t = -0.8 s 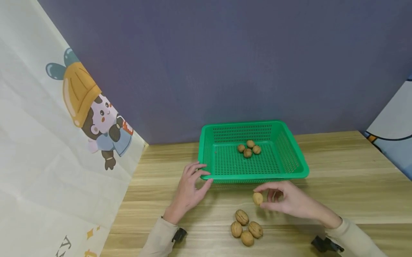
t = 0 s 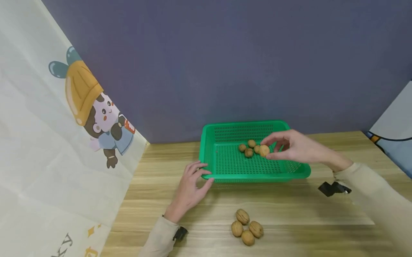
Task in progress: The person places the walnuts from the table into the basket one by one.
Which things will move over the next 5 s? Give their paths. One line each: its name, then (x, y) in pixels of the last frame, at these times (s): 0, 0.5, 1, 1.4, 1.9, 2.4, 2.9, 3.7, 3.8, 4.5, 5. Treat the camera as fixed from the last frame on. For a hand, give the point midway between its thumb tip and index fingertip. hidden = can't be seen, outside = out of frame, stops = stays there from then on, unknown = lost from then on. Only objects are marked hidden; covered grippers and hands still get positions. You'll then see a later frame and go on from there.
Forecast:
small light-brown walnut: (264, 151) (250, 123) (245, 134) (247, 141) stops
right hand: (267, 153) (252, 124) (247, 135) (249, 140) (248, 139) (250, 130) (257, 161) (261, 217) (261, 221) (258, 233) (257, 232)

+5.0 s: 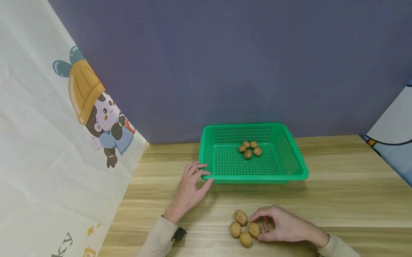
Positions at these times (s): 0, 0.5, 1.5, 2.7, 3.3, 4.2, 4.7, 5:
large oval walnut: (254, 230) (259, 209) (242, 132) (236, 144) stops
right hand: (256, 232) (261, 212) (243, 133) (237, 143) (237, 143) (241, 183) (237, 220) (238, 224)

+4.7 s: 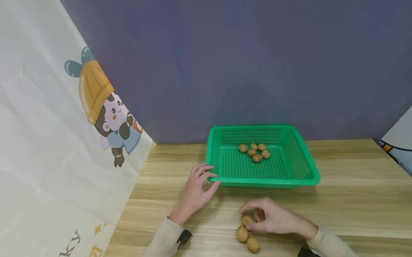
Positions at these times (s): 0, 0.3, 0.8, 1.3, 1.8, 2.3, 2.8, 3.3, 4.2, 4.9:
dark-ridged walnut: (247, 221) (249, 223) (249, 223) (249, 222) (250, 223) (261, 187) (257, 143) (258, 136) (260, 152) (261, 151)
right hand: (246, 223) (246, 227) (248, 227) (249, 227) (250, 226) (261, 190) (258, 144) (258, 136) (261, 151) (266, 140)

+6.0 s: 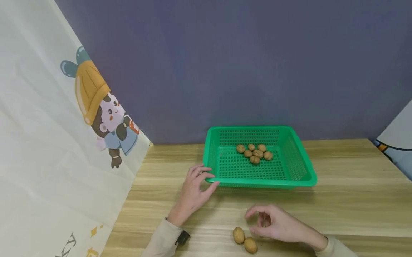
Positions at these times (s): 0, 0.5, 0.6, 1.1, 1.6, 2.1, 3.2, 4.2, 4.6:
round golden walnut: (250, 246) (250, 246) (250, 246) (248, 242) (249, 242) (250, 235) (251, 176) (240, 151) (240, 155)
right hand: (250, 228) (251, 238) (251, 240) (251, 246) (251, 246) (250, 239) (252, 180) (243, 150) (241, 154)

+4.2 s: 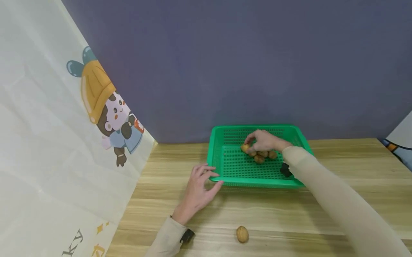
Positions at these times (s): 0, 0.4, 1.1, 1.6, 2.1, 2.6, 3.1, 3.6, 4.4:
round golden walnut: (246, 148) (245, 152) (231, 160) stops
right hand: (247, 148) (245, 152) (248, 148) (248, 146) (241, 185) (241, 224) (244, 234) stops

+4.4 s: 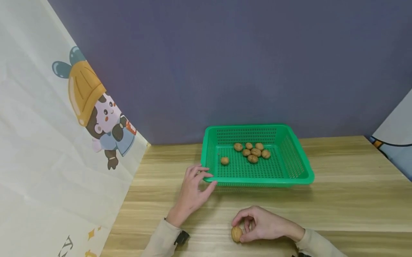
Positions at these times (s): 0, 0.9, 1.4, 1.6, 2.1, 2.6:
ridged tan walnut: (237, 233) (249, 175) (243, 144) (241, 143) (239, 154) (240, 156)
right hand: (239, 235) (252, 176) (244, 144) (242, 142) (240, 154) (241, 155)

